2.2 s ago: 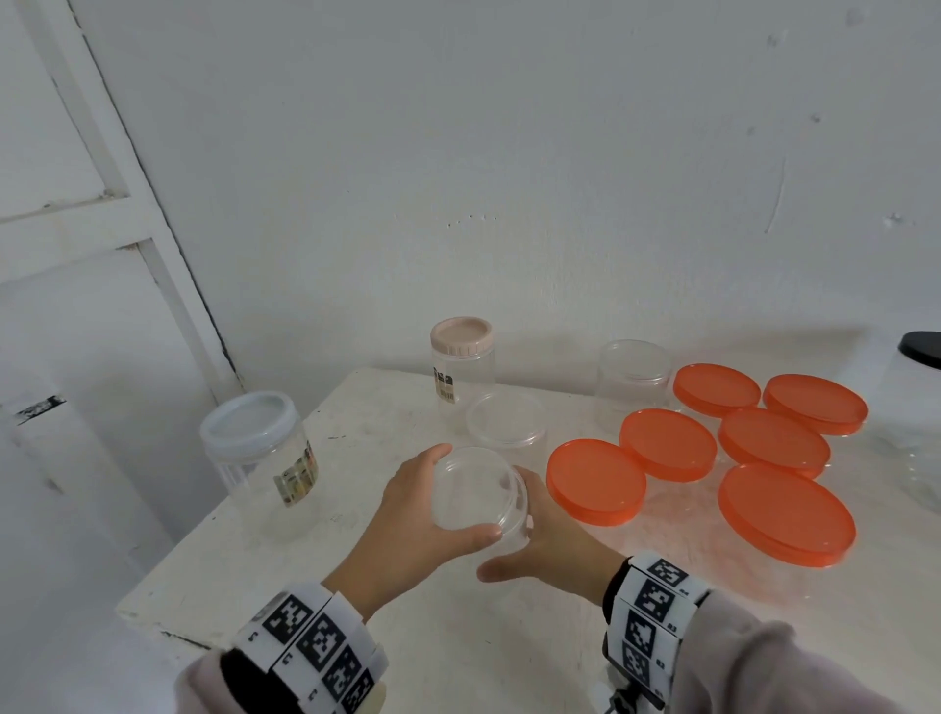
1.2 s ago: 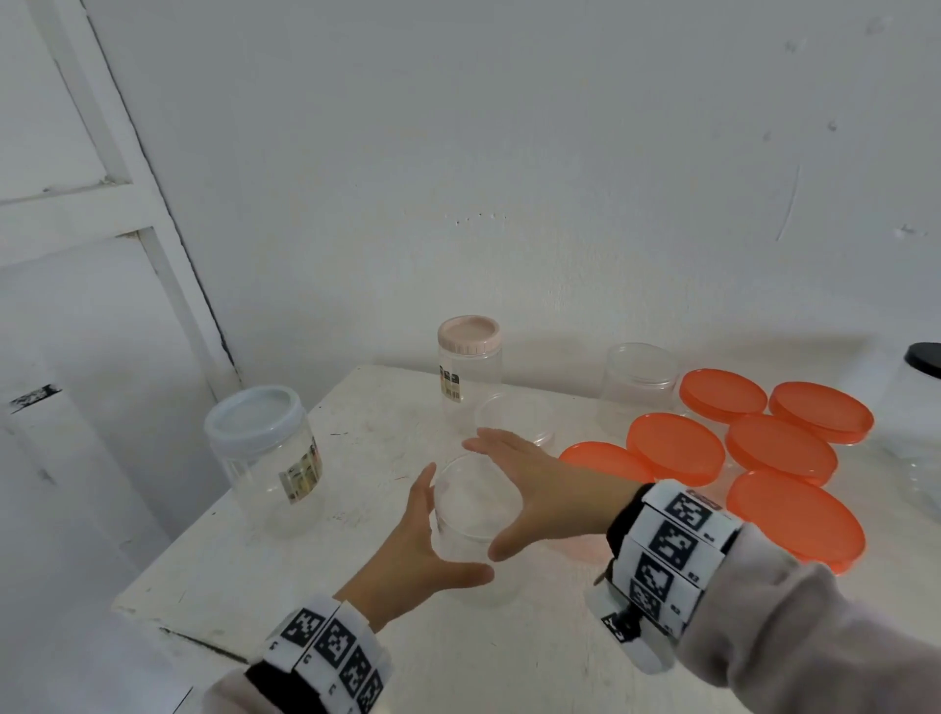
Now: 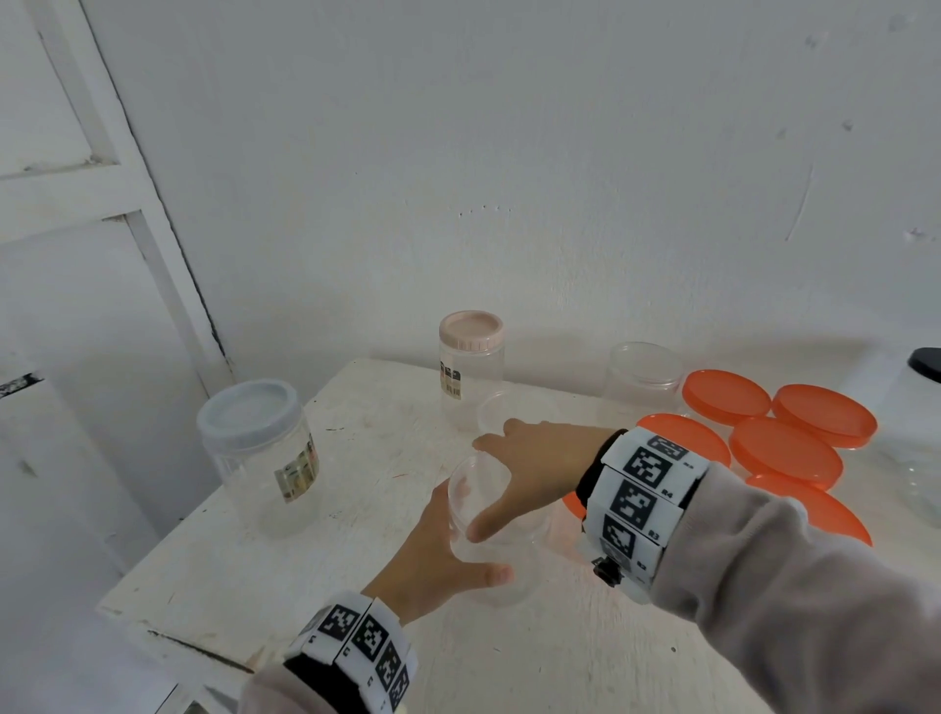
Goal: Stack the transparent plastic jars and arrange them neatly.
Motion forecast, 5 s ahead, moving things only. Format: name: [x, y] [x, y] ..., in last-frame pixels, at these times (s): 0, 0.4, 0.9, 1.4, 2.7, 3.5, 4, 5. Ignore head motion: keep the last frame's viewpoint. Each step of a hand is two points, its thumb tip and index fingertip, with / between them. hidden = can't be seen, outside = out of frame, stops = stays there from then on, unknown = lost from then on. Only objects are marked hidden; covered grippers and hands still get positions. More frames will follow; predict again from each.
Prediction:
clear jar with clear lid: [498, 542] [498, 542] [500, 545] [500, 545] [496, 546] [506, 539] [528, 438] [528, 438]
jar with pale blue lid: [265, 458] [265, 458] [265, 458] [265, 458] [265, 458] [265, 458] [263, 452] [412, 321]
jar with pink lid: [472, 365] [472, 365] [472, 365] [472, 365] [472, 365] [472, 365] [465, 355] [462, 325]
left hand: [523, 568]/[499, 478] [526, 573]/[506, 472] [526, 574]/[497, 470] [529, 574]/[502, 474] [529, 580]/[491, 465] [457, 541]/[437, 453] [248, 464]/[228, 373] [418, 314]/[393, 287]
right hand: [466, 541]/[465, 448] [464, 533]/[483, 461] [466, 542]/[456, 462] [464, 542]/[450, 463] [465, 545]/[453, 459] [457, 487]/[452, 418] [471, 359]/[460, 307] [443, 321]/[471, 287]

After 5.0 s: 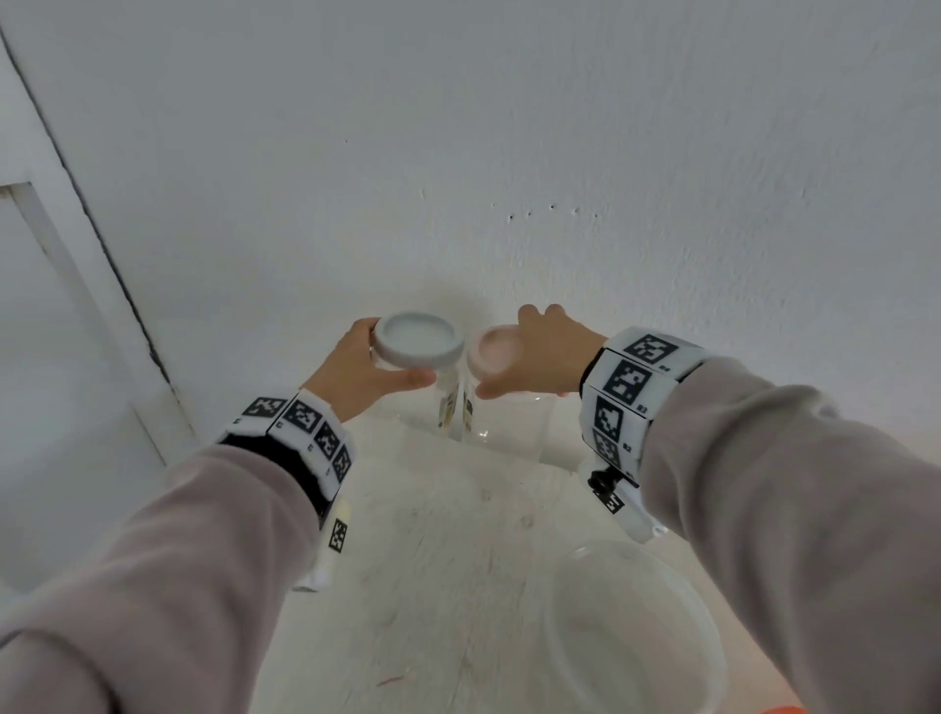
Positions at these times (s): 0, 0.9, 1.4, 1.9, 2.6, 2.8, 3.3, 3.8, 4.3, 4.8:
clear jar with clear lid: [632, 640] [632, 640] [632, 640] outside [557, 471] [563, 455] [590, 445] [595, 438] [596, 431] [585, 438]
second clear jar with clear lid: [649, 678] [649, 678] [649, 678] [639, 672] [691, 478] [688, 474] [701, 470] [710, 472] [702, 466] [718, 474]
left hand: [434, 373]/[397, 322] [437, 356]/[384, 333] [536, 529]/[469, 400] outside/[653, 710] [616, 505]/[537, 402] [625, 479]/[549, 396] [641, 448]/[570, 387] [641, 436]/[579, 391] [619, 444]/[582, 390] [696, 491]/[682, 426]
right hand: [476, 394]/[519, 333] [478, 362]/[523, 312] [646, 533]/[616, 419] outside/[564, 529] [650, 492]/[685, 400] [651, 478]/[696, 404] [653, 455]/[712, 404] [662, 459]/[714, 411] [659, 457]/[725, 411] [822, 468]/[836, 392]

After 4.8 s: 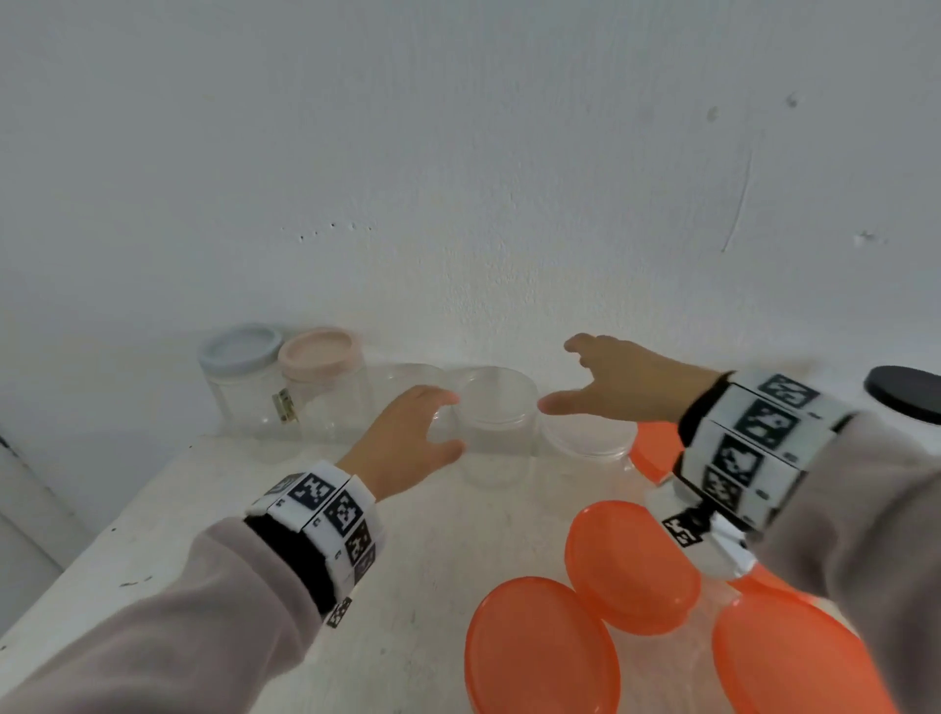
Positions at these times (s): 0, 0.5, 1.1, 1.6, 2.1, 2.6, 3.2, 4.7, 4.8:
wide clear jar with clear lid: [588, 449] [588, 449] [588, 449] [588, 449] [588, 449] [588, 449] [588, 449] [615, 393] [584, 345]
orange-lidded jar 1: [541, 652] [533, 667] [575, 655] [647, 513] [633, 523] [624, 521] [707, 506] [735, 514] [735, 514]
orange-lidded jar 2: [631, 577] [631, 577] [631, 577] [631, 577] [631, 577] [622, 613] [694, 595] [709, 598] [709, 598]
orange-lidded jar 5: [765, 583] [765, 583] [765, 583] [765, 583] [765, 583] [758, 595] [871, 600] [867, 614] [865, 615]
orange-lidded jar 6: [794, 660] [794, 660] [782, 696] [866, 542] [780, 500] [754, 496] [869, 502] [877, 522] [877, 523]
left hand: [468, 441]/[463, 392] outside/[537, 563] outside/[586, 545] [760, 581]/[625, 403] [704, 593]/[577, 405] [689, 658]/[641, 531] [770, 633]/[673, 483] [646, 390]/[556, 324] [603, 329]/[519, 273]
right hand: [540, 404]/[566, 345] [650, 683]/[632, 541] outside/[791, 597] [883, 595]/[911, 443] [769, 524]/[839, 406] [744, 611]/[796, 497] [839, 606]/[908, 529] [851, 627]/[904, 536] [845, 624]/[903, 536]

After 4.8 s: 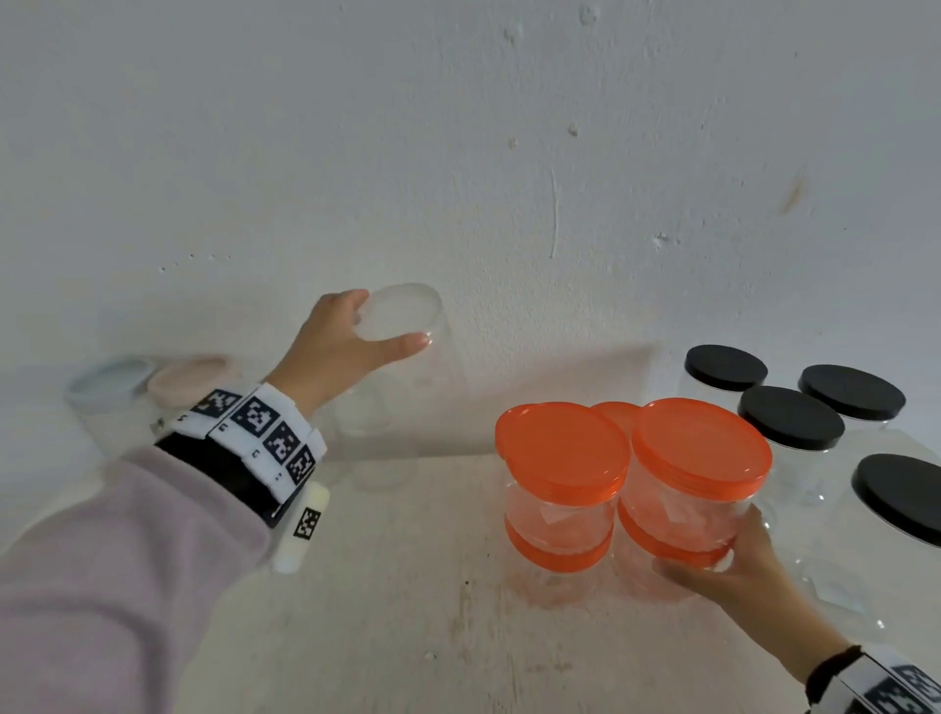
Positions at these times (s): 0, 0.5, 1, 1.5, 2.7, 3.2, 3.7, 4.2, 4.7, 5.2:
wide clear jar with clear lid: [412, 349] [311, 340] [309, 357] stops
orange-lidded jar 1: [563, 484] [563, 484] [563, 484] [559, 483] [450, 400] [455, 385] stops
orange-lidded jar 2: [556, 562] [556, 562] [556, 562] [555, 564] [452, 466] [459, 447] stops
orange-lidded jar 3: [512, 431] [512, 431] [512, 431] [512, 431] [512, 431] [512, 431] [512, 431] [557, 444] [560, 453] [642, 380]
orange-lidded jar 5: [669, 556] [666, 556] [665, 554] [666, 558] [671, 557] [671, 551] [674, 554] [679, 557] [722, 573] [735, 574]
orange-lidded jar 6: [691, 478] [696, 478] [694, 477] [688, 477] [688, 477] [688, 478] [685, 479] [684, 483] [720, 496] [726, 497]
left hand: [422, 334]/[365, 289] [349, 326]/[273, 303] [371, 328]/[311, 278] [582, 604]/[512, 464] [482, 463]/[416, 418] [492, 440]/[418, 415] [482, 440]/[423, 424] [584, 457]/[545, 392] [589, 469]/[530, 412] [668, 385]/[615, 327]
right hand: [650, 566]/[707, 487] [653, 565]/[708, 488] [650, 568]/[703, 491] [649, 569]/[702, 489] [650, 565]/[707, 485] [652, 568]/[702, 487] [649, 567]/[702, 487] [654, 575]/[702, 492] [685, 590]/[741, 506] [694, 587]/[753, 509]

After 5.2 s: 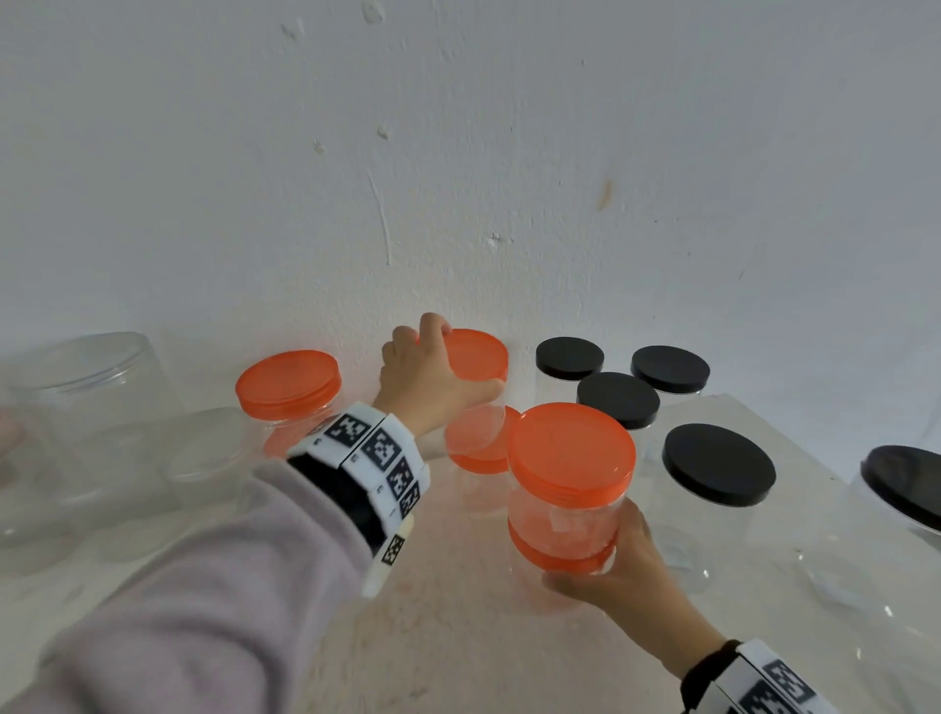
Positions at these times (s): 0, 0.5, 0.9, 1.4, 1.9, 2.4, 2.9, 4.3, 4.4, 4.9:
orange-lidded jar 3: [472, 383] [488, 401] [488, 402] [402, 397] [395, 402] [388, 392] stops
orange-lidded jar 4: [482, 459] [482, 459] [485, 467] [408, 459] [403, 463] [396, 451] stops
orange-lidded jar 5: [559, 565] [559, 566] [560, 570] [562, 568] [562, 568] [563, 569] [563, 568] [473, 437] [473, 439] [480, 432]
orange-lidded jar 6: [568, 484] [568, 486] [569, 486] [570, 485] [571, 486] [572, 488] [572, 487] [473, 380] [473, 381] [473, 368]
left hand: [501, 384]/[451, 331] [526, 423]/[438, 340] [525, 474]/[473, 444] [446, 454]/[362, 425] [438, 460]/[352, 448] [426, 447]/[351, 439] [352, 466]/[300, 474] [314, 472]/[262, 443] [313, 471]/[263, 443] [305, 455]/[257, 434]
right hand: [541, 580]/[592, 492] [541, 580]/[594, 494] [541, 580]/[596, 492] [545, 584]/[597, 495] [543, 581]/[596, 491] [543, 583]/[596, 489] [546, 589]/[592, 493] [453, 448]/[506, 402] [454, 448]/[508, 403] [465, 438]/[524, 396]

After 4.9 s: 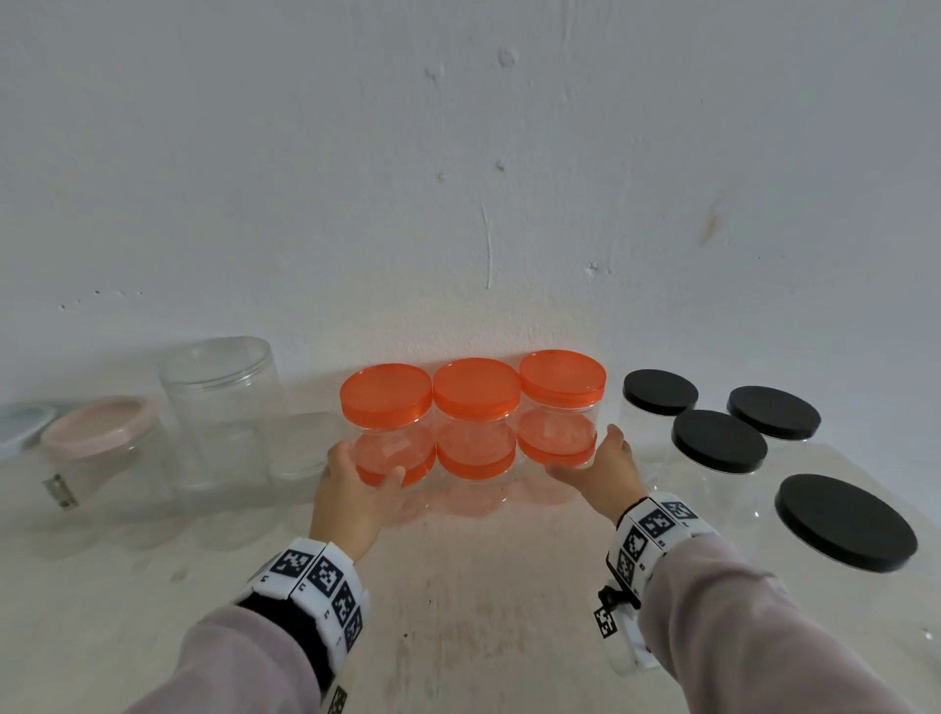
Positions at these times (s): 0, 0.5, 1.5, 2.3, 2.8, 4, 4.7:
black-lidded jar 1: [653, 421] [653, 421] [653, 421] [653, 421] [665, 405] hidden hidden
black-lidded jar 2: [770, 430] [770, 430] [770, 430] [770, 430] [770, 430] [773, 421] [698, 398]
black-lidded jar 3: [710, 471] [719, 493] [716, 480] [732, 507] stops
black-lidded jar 4: [823, 556] [823, 556] [836, 560] [857, 527] stops
left hand: [399, 466]/[353, 441] [474, 473]/[453, 447] [762, 466]/[690, 407] [784, 437]/[722, 392] [706, 405]/[650, 387] [794, 443]/[762, 390] [706, 404]/[697, 364]
right hand: [550, 464]/[609, 427] [710, 451]/[719, 415] [795, 539]/[872, 482] [806, 509]/[893, 464] [803, 515]/[890, 466] stops

